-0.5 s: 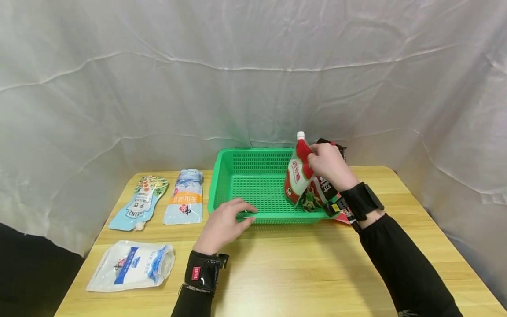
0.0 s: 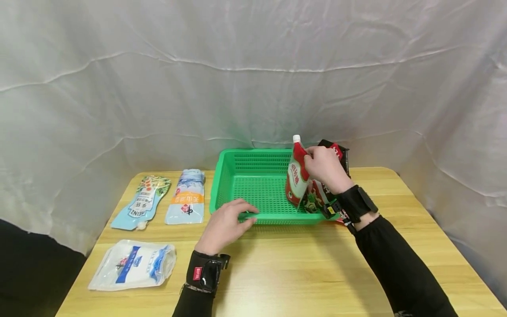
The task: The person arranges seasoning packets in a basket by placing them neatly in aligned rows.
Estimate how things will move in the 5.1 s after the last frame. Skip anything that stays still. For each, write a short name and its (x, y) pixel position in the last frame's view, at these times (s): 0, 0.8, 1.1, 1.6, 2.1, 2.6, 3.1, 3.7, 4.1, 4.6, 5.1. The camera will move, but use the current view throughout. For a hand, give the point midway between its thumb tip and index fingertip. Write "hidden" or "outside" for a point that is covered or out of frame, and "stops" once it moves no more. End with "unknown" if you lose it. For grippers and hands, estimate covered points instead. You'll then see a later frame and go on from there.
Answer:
red dried chili bag: (351, 210) (351, 210) (351, 210) (351, 210) (351, 210) (350, 209) (352, 206) (355, 201) (363, 195) (376, 188) (392, 182)
right hand: (305, 154) (315, 143) (351, 137) (376, 157) (358, 177) (349, 185) unknown

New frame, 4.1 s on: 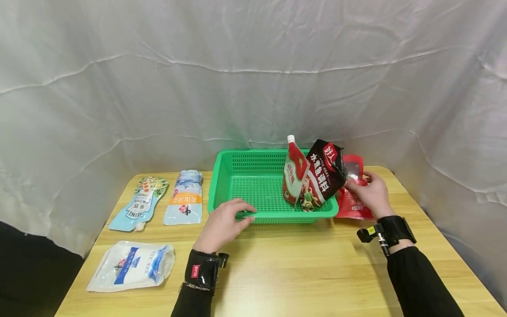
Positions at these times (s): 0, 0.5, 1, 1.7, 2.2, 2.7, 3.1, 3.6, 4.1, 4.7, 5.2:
red dried chili bag: (353, 188) (361, 180) (367, 173) (337, 173) (301, 183) (281, 193) (269, 202) (262, 212) (260, 215) (252, 199) (249, 192)
left hand: (257, 216) (257, 216) (257, 216) (257, 215) (257, 216) (254, 203) (239, 182) (239, 184) (241, 185) (220, 178) (211, 177)
right hand: (356, 176) (367, 169) (376, 162) (346, 163) (307, 172) (285, 183) (273, 191) (261, 204) (262, 205) (282, 187) (280, 187)

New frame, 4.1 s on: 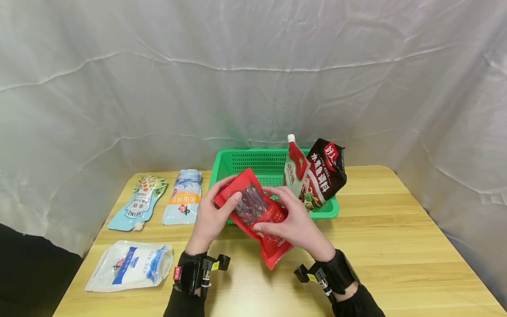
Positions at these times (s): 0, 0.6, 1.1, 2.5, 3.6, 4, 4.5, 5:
red dried chili bag: (257, 217) (249, 200) (246, 193) (268, 211) (268, 192) (269, 199) (262, 213) (264, 215)
left hand: (239, 185) (218, 178) (209, 177) (242, 205) (250, 202) (253, 201) (257, 208) (260, 213)
right hand: (260, 205) (281, 187) (279, 187) (291, 200) (286, 187) (280, 195) (270, 207) (279, 196)

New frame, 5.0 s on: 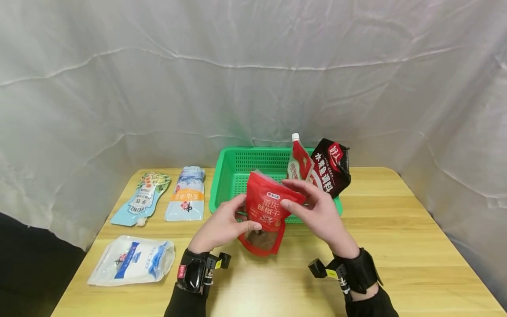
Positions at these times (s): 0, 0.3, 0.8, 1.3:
red dried chili bag: (267, 214) (270, 220) (277, 199) (280, 159)
left hand: (264, 211) (268, 219) (264, 201) (252, 198)
right hand: (283, 195) (281, 201) (285, 179) (293, 136)

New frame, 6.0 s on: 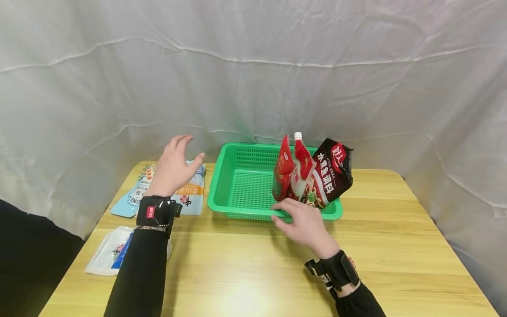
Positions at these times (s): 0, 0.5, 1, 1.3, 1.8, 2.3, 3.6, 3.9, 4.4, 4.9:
light blue salt bag with orange stripe: (191, 188) (191, 188) (194, 187) (194, 187) (196, 186) (195, 185) (192, 172) (200, 172) (227, 183) (245, 195)
left hand: (199, 145) (194, 157) (190, 175) (189, 177) (189, 174) (188, 170) (181, 152) (189, 150) (219, 161) (238, 172)

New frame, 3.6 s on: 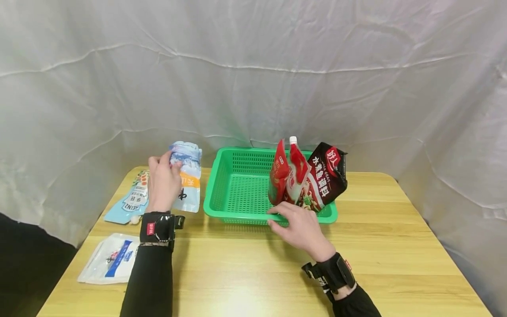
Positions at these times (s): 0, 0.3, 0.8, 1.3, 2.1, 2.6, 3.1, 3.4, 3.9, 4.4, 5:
light blue salt bag with orange stripe: (188, 176) (196, 176) (224, 187) (242, 199) (258, 205) (264, 206) (265, 206) (269, 207) (268, 223) (265, 230) (262, 224)
left hand: (176, 156) (185, 155) (214, 165) (234, 176) (251, 181) (256, 183) (257, 186) (250, 181) (251, 188) (258, 193) (255, 187)
right hand: (269, 219) (269, 219) (269, 219) (269, 218) (280, 193) (277, 197) (281, 197) (286, 195) (280, 207) (274, 213) (273, 208)

